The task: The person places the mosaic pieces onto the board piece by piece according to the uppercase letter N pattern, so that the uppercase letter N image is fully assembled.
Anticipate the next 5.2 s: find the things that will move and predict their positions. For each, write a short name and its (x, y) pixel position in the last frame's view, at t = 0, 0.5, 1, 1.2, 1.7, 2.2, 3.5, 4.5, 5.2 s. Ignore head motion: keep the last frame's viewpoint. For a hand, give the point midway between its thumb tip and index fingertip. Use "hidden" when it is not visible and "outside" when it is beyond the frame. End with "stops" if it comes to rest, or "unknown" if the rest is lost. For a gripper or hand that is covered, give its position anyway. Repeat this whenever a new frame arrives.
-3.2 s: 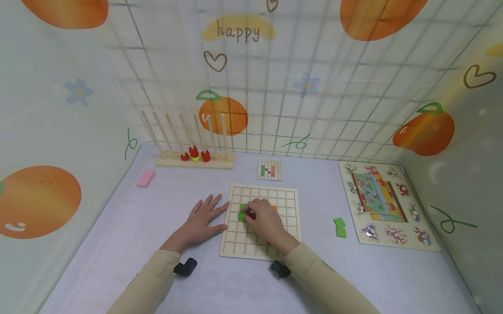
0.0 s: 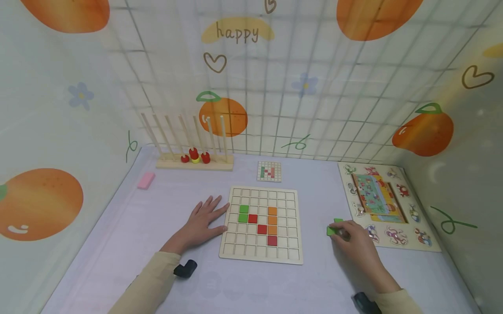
green square mosaic tile: (332, 231) (314, 224) (314, 225) (314, 225) (312, 224) (304, 221) (259, 222) (241, 227) (242, 228)
right hand: (329, 231) (311, 225) (312, 226) (312, 225) (313, 222) (305, 218) (258, 222) (239, 226) (244, 226)

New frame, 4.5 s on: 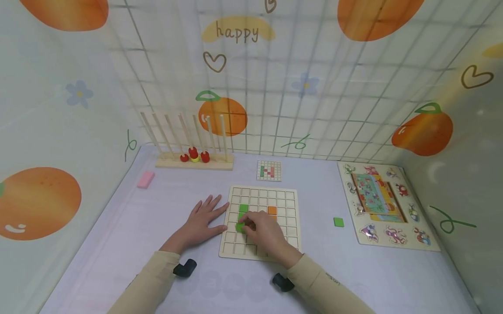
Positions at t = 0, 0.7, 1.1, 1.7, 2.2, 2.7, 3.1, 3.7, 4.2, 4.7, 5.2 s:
green square mosaic tile: (339, 222) (339, 222) (339, 222) (339, 222) (339, 222) (339, 222) (340, 221) (320, 220) (312, 220) stops
right hand: (239, 226) (244, 225) (255, 224) (278, 227) (306, 223) (331, 220) (335, 220) (315, 220) stops

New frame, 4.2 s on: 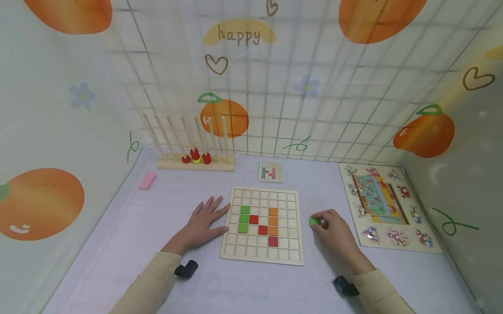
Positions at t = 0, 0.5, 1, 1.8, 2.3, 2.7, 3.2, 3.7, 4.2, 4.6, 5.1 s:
green square mosaic tile: (314, 222) (313, 223) (314, 223) (306, 224) (293, 227) (278, 231) (257, 235) (245, 237) (240, 238) stops
right hand: (310, 222) (312, 222) (314, 221) (306, 221) (292, 226) (275, 231) (256, 234) (243, 235) (238, 238) (239, 238) (245, 236)

